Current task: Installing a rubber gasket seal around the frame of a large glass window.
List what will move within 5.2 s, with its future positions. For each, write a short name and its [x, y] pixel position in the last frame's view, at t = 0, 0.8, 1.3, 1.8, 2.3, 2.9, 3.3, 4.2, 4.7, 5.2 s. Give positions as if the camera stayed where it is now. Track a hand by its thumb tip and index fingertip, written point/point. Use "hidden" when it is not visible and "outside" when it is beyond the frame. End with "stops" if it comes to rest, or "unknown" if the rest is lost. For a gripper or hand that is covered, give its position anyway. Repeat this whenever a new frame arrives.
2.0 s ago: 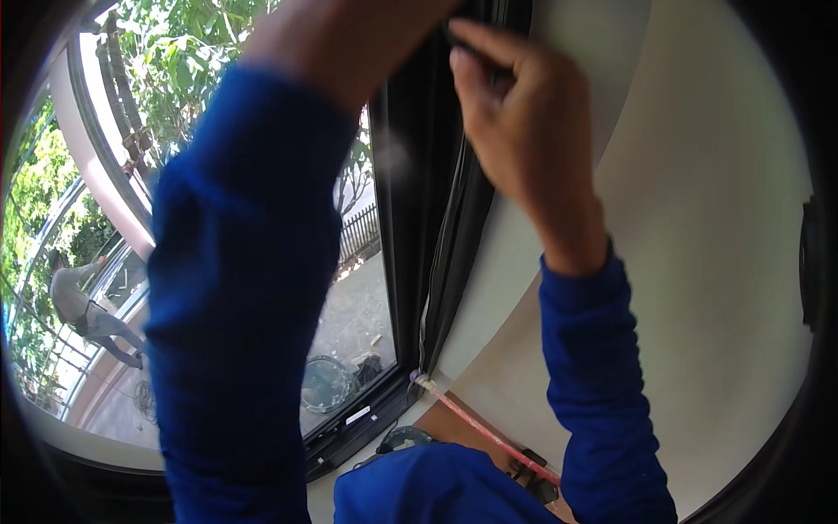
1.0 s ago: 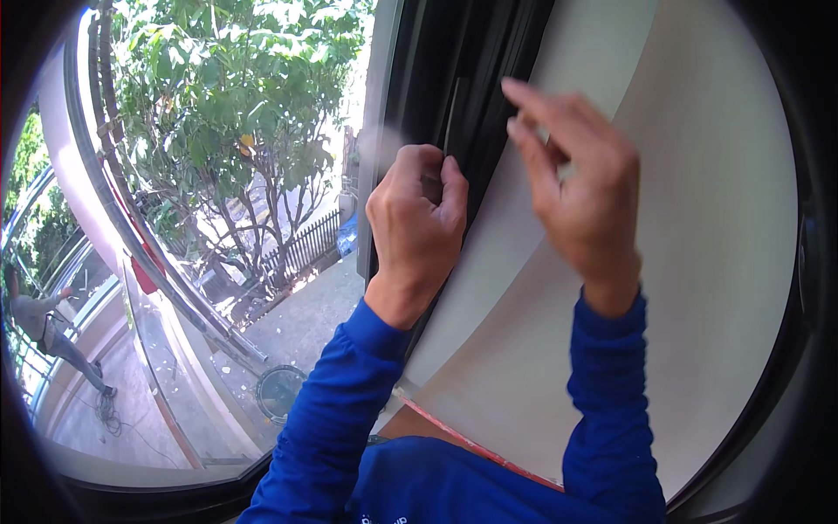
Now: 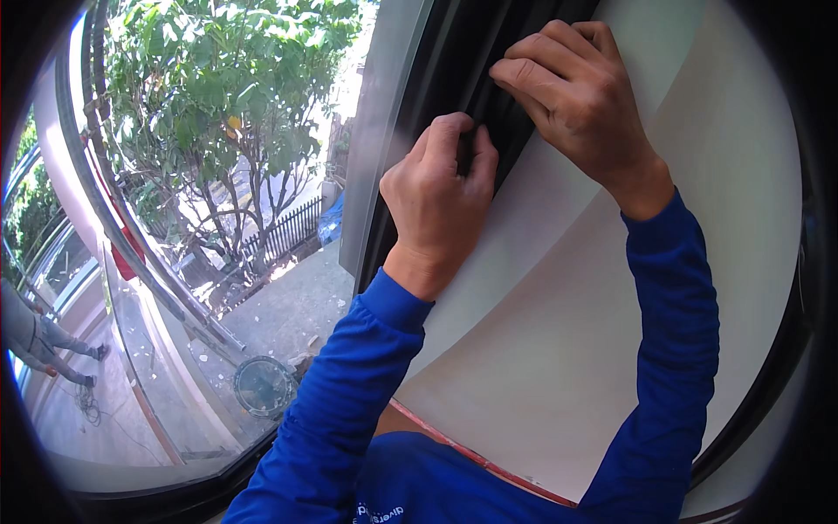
black rubber gasket strip: [474, 110] [474, 96] [473, 88] [477, 80] [479, 94] outside outside outside outside outside
left hand: [479, 130]/[467, 125] [477, 114]/[460, 120] [478, 103]/[457, 97] [485, 103]/[468, 99] [486, 107]/[471, 104] outside unknown
right hand: [508, 76]/[499, 63] [505, 68]/[497, 54] [502, 66]/[496, 56] [508, 65]/[493, 47] [508, 79]/[506, 70] outside unknown

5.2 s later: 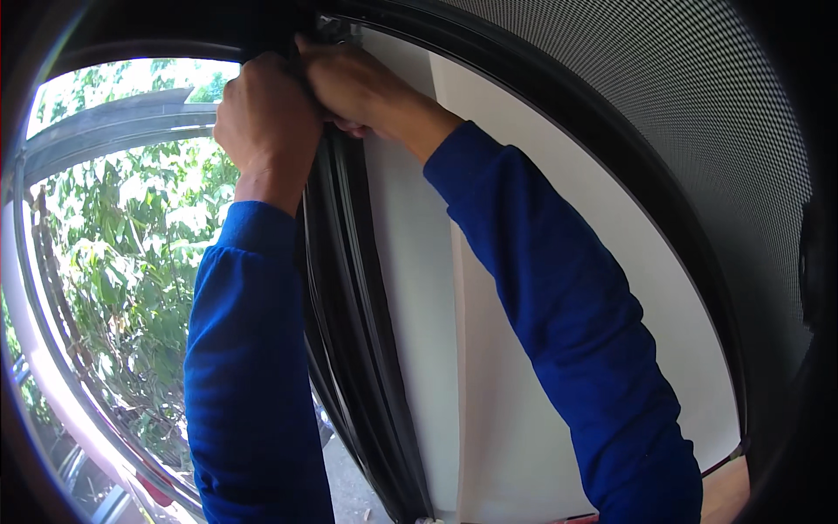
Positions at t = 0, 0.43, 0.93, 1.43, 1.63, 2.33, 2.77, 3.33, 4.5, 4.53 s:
black rubber gasket strip: [312, 249] [316, 247] [323, 260] [402, 459] [434, 515] outside outside outside outside outside
thin gray metal hand tool: hidden hidden hidden hidden [407, 430] outside outside outside outside outside
right hand: [300, 44]/[293, 82] [303, 54]/[294, 64] [302, 58]/[314, 36] [470, 487]/[465, 486] outside outside outside outside outside outside

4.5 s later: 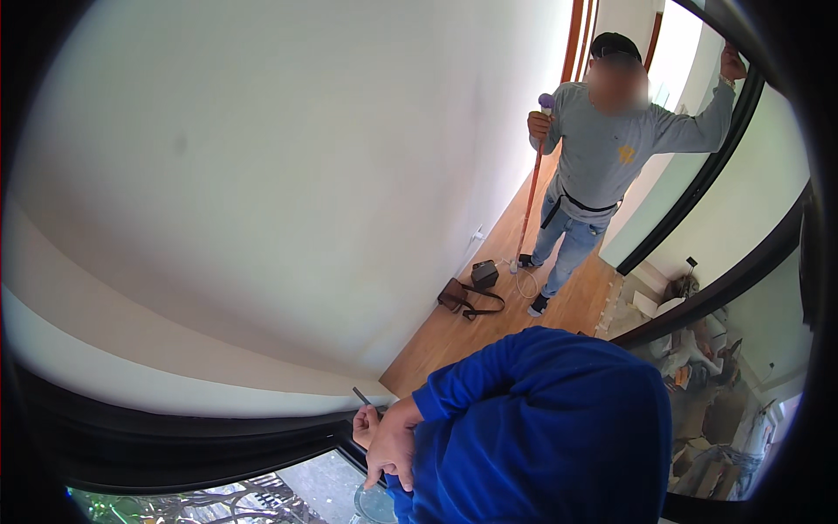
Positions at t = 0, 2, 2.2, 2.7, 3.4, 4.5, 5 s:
black rubber gasket strip: [380, 410] [417, 339] [394, 308] [376, 324] [419, 354] [407, 352] [412, 359]
left hand: [367, 401]/[366, 398] [460, 413]/[461, 417] [526, 415]/[535, 416] [520, 406]/[528, 406] [533, 521]/outside unknown
right hand: [415, 489]/[367, 490] [364, 317]/[383, 313] [327, 286]/[346, 277] [312, 272]/[333, 266] [414, 305]/[422, 298] [377, 349]/[371, 347] [417, 335]/[416, 329]

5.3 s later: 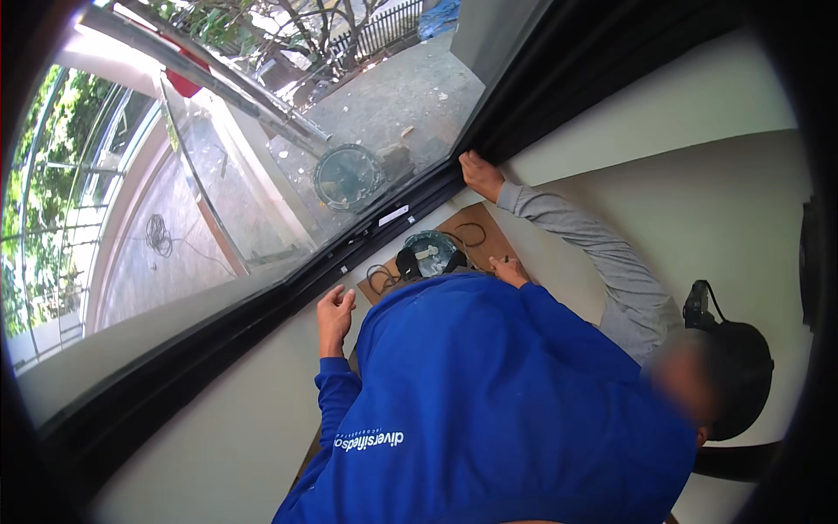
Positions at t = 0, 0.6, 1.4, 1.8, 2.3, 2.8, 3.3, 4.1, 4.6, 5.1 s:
black rubber gasket strip: [470, 233] [471, 232] [495, 256] [486, 255] [470, 246] [471, 254] hidden hidden [452, 243] hidden
thin gray metal hand tool: hidden hidden hidden [481, 222] [456, 218] [466, 216] [459, 222] [475, 241] [471, 241] [476, 236]
left hand: [352, 283]/[343, 278] [390, 251]/[388, 250] [483, 263]/[494, 246] [492, 238]/[492, 248] [466, 247]/[464, 254] [475, 242]/[472, 248] [467, 253]/[453, 261] [352, 274]/[357, 277] [218, 353]/[230, 362] [207, 352]/[224, 361]
right hand: [494, 258]/[496, 262] [497, 144]/[500, 131] [516, 229]/[509, 244] [504, 158]/[521, 138] [489, 133]/[539, 111] [518, 117]/[572, 87] [498, 189]/[494, 181] [473, 222]/[477, 220] [485, 192]/[479, 190] [471, 247]/[479, 244]

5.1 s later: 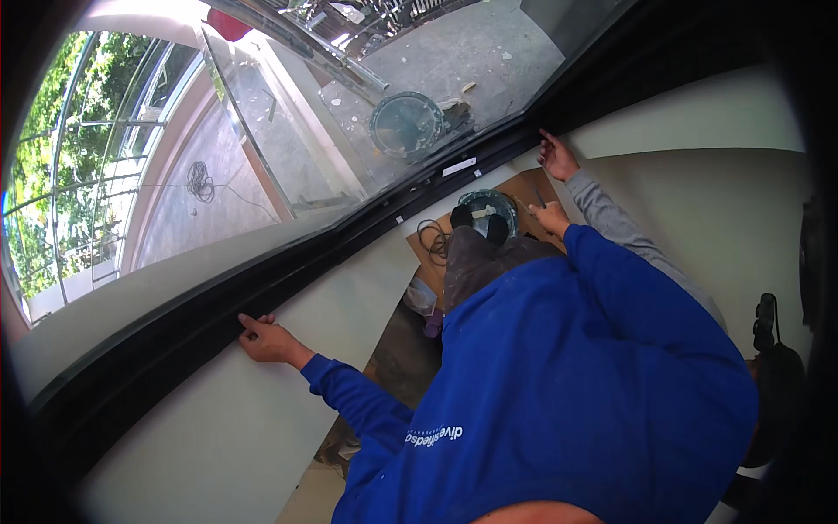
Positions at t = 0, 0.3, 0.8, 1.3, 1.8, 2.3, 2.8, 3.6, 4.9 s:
thin gray metal hand tool: [538, 198] [534, 210] [533, 192] [531, 174] hidden hidden hidden hidden hidden
black-framed glass window sash: [249, 118] [249, 118] [249, 118] [249, 118] [249, 118] [249, 118] [249, 118] [314, 101] [369, 97]
left hand: [241, 312]/[260, 322] [240, 306]/[259, 316] [240, 309]/[260, 318] [235, 311]/[252, 321] [235, 312]/[248, 319] [234, 309]/[240, 314] [458, 200]/[454, 193] [471, 162]/[467, 159] [421, 311]/[423, 309]
right hand: [533, 209]/[540, 207] [526, 215]/[539, 220] [524, 149]/[520, 133] [521, 143]/[510, 139] [555, 114]/[556, 116] [538, 123]/[536, 129] [538, 115]/[542, 125] [539, 116]/[542, 127] [539, 71]/[533, 59]

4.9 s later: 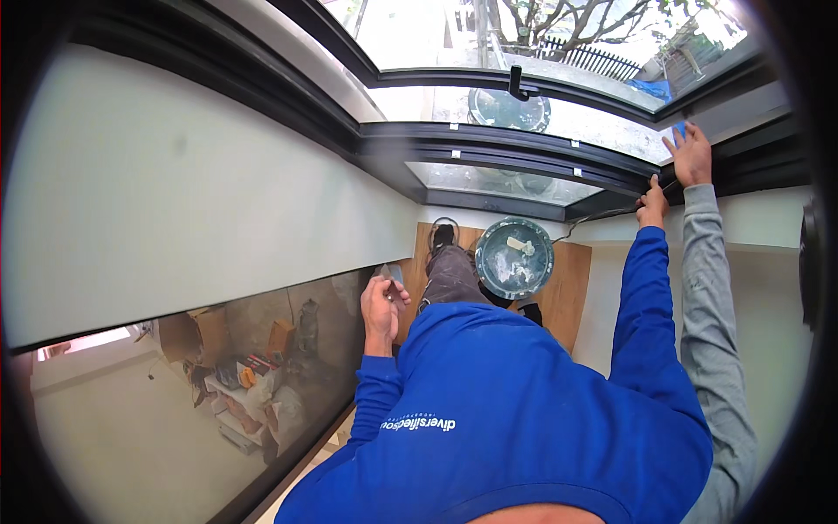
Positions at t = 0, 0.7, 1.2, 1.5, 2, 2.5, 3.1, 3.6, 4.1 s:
black rubber gasket strip: [596, 216] [607, 197] [612, 185] [605, 207] [608, 208] [611, 206] [608, 205] [604, 207] [600, 205]
thin gray metal hand tool: hidden hidden [677, 172] [665, 191] [671, 203] stops
black-framed glass window sash: [511, 26] outside outside outside stops
left hand: [386, 278]/[391, 278] [568, 43]/[564, 43] outside/[582, 11] outside/[589, 9] [574, 10]/[586, 11] [580, 7]/[589, 11] [578, 5]/[586, 10] [576, 13]/[586, 12] [574, 13]/[584, 12]
right hand: [691, 120]/[686, 113] [730, 94]/[717, 87] [698, 188]/[695, 175] [653, 177]/[648, 188] [663, 190]/[658, 196] stops

